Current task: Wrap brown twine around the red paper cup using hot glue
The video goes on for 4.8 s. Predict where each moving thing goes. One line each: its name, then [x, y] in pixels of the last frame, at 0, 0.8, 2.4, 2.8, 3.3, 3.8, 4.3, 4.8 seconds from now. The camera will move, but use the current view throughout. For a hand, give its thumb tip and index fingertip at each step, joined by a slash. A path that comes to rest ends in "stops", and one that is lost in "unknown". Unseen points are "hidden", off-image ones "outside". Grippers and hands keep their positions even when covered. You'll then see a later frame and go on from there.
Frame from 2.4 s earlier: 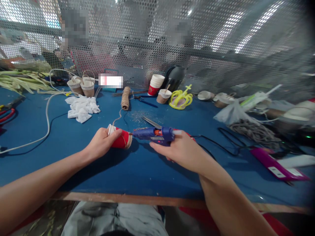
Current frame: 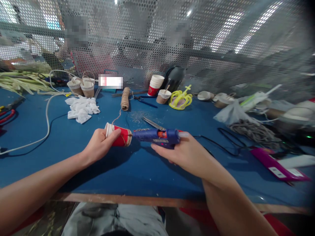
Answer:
red paper cup: [120, 136] [121, 137] [122, 142] [120, 140] [122, 143] stops
blue hot glue gun: [159, 137] [160, 132] [160, 114] stops
brown twine strand: [118, 118] [118, 118] [119, 120] [131, 124] [137, 126] [136, 128] [135, 128] [133, 128]
left hand: [121, 131]/[115, 144] [121, 135]/[113, 148] [123, 135]/[113, 148] [124, 132]/[121, 143] [127, 139]/[123, 145] [128, 143]/[126, 148] [128, 146]/[123, 153] [127, 147]/[122, 153]
right hand: [155, 144]/[156, 149] [152, 141]/[161, 148] [121, 124]/[122, 136] [127, 119]/[128, 121] [136, 118]/[139, 118] [134, 120]/[136, 121] [131, 124]/[133, 124] [130, 126]/[132, 127]

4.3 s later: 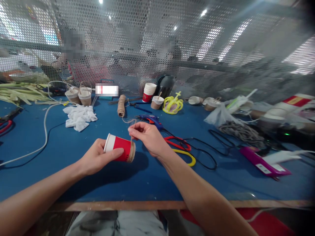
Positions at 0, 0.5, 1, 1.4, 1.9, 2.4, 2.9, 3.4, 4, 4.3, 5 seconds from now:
red paper cup: [121, 148] [120, 148] [114, 141] [117, 140] [117, 140] [126, 153] [121, 150] [118, 144] [114, 139] stops
blue hot glue gun: [152, 120] [152, 120] [152, 120] [152, 120] [152, 120] [152, 120] [150, 119] [156, 112] [153, 138] [152, 140] [152, 141]
brown twine strand: [131, 134] [129, 133] [128, 129] [126, 129] [120, 127] [122, 133] [112, 122] stops
left hand: [125, 151]/[120, 158] [124, 152]/[119, 158] [119, 135]/[120, 137] [122, 139]/[124, 139] [124, 136]/[125, 138] [133, 142]/[127, 152] [127, 143]/[124, 150] [123, 139]/[119, 148] [118, 130]/[117, 137] [117, 130]/[118, 136] [118, 132]/[119, 139]
right hand: [127, 130]/[130, 130] [126, 132]/[128, 132] [131, 127]/[133, 136] [129, 142]/[133, 142] [135, 130]/[134, 133] [125, 136]/[120, 139] [150, 120]/[151, 118] [149, 120]/[150, 121] [147, 146]/[154, 148] [147, 148]/[153, 150] [149, 148]/[156, 151]

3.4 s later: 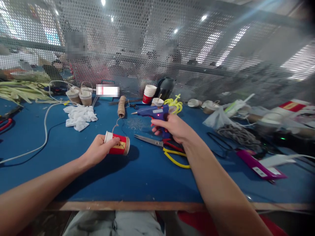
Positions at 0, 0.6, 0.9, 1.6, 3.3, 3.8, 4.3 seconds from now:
red paper cup: [118, 144] [114, 140] stops
blue hot glue gun: [156, 113] [153, 139] [152, 141] [152, 143] [153, 140] [152, 142] [151, 146]
left hand: [123, 140]/[119, 148] [118, 131]/[117, 138] [117, 131]/[118, 137] [118, 133]/[119, 139] [118, 137]/[119, 143] [118, 133]/[118, 142] [116, 132]/[117, 141]
right hand: [149, 122]/[149, 122] [147, 147]/[153, 149] [146, 149]/[153, 151] [148, 149]/[155, 153] [149, 147]/[155, 152] [149, 148]/[154, 154] [150, 152]/[154, 157]

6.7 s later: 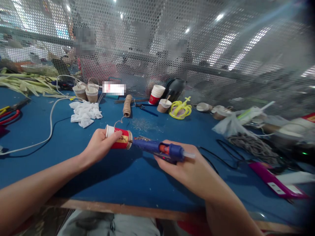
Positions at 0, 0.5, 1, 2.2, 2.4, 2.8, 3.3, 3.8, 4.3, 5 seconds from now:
red paper cup: [120, 138] [119, 139] [120, 138] [123, 141] [123, 142] [128, 149] [126, 150] [127, 150] [125, 148] [121, 143]
blue hot glue gun: [161, 149] [161, 151] [165, 147] [161, 119] [162, 121] [164, 127] stops
brown twine strand: [120, 121] [120, 121] [120, 121] [120, 121] [120, 121] [125, 130] [141, 135] [139, 137] [137, 136] [136, 131]
left hand: [123, 132]/[122, 141] [123, 131]/[124, 138] [123, 138]/[120, 148] [125, 140]/[115, 152] [126, 142]/[114, 155] [130, 149]/[119, 161] [133, 145]/[130, 151] [130, 149]/[127, 158] [128, 148]/[119, 160] [126, 140]/[123, 149]
right hand: [157, 156]/[164, 161] [157, 157]/[163, 162] [159, 153]/[166, 159] [159, 120]/[159, 126] unknown

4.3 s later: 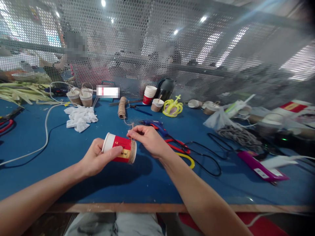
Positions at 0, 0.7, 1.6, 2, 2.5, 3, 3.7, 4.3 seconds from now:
red paper cup: [121, 148] [116, 144] [117, 138] [122, 148] [123, 160] [120, 151] [114, 139] [113, 139]
blue hot glue gun: [156, 125] [156, 125] [156, 125] [156, 125] [156, 125] [155, 122] [155, 117] [145, 138]
brown twine strand: [131, 136] [131, 131] [126, 129] [127, 134] [124, 137] [114, 123] stops
left hand: [123, 148]/[116, 160] [120, 141]/[119, 149] [122, 137]/[122, 136] [128, 148]/[125, 151] [130, 150]/[119, 159] [123, 141]/[120, 151] [114, 130]/[109, 141] [115, 131]/[108, 142]
right hand: [127, 132]/[128, 137] [130, 128]/[132, 135] [129, 139]/[131, 141] [132, 128]/[127, 136] [128, 135]/[122, 131] [145, 124]/[144, 124] [148, 127]/[149, 127] [140, 146]/[146, 154]

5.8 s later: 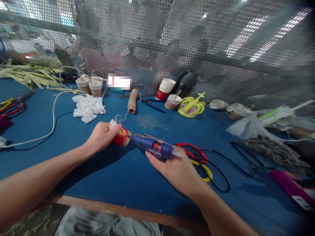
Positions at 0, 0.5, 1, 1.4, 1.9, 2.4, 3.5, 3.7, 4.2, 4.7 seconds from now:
blue hot glue gun: [154, 146] [154, 147] [156, 143] [157, 143] [157, 141] [156, 146] [165, 148] [168, 146] [171, 143] [172, 144]
left hand: [122, 126]/[117, 137] [122, 126]/[117, 137] [122, 128]/[114, 140] [122, 129]/[114, 140] [122, 130]/[112, 141] [122, 128]/[114, 140] [121, 128]/[107, 141] [120, 130]/[107, 142] [121, 133]/[108, 145] [121, 134]/[107, 147]
right hand: [147, 152]/[146, 152] [148, 153]/[150, 157] [152, 149]/[152, 155] [152, 149]/[156, 159] [150, 149]/[161, 160] [150, 152]/[153, 159] [157, 151]/[152, 154] [157, 152]/[161, 163] [158, 150]/[171, 167] [158, 150]/[171, 167]

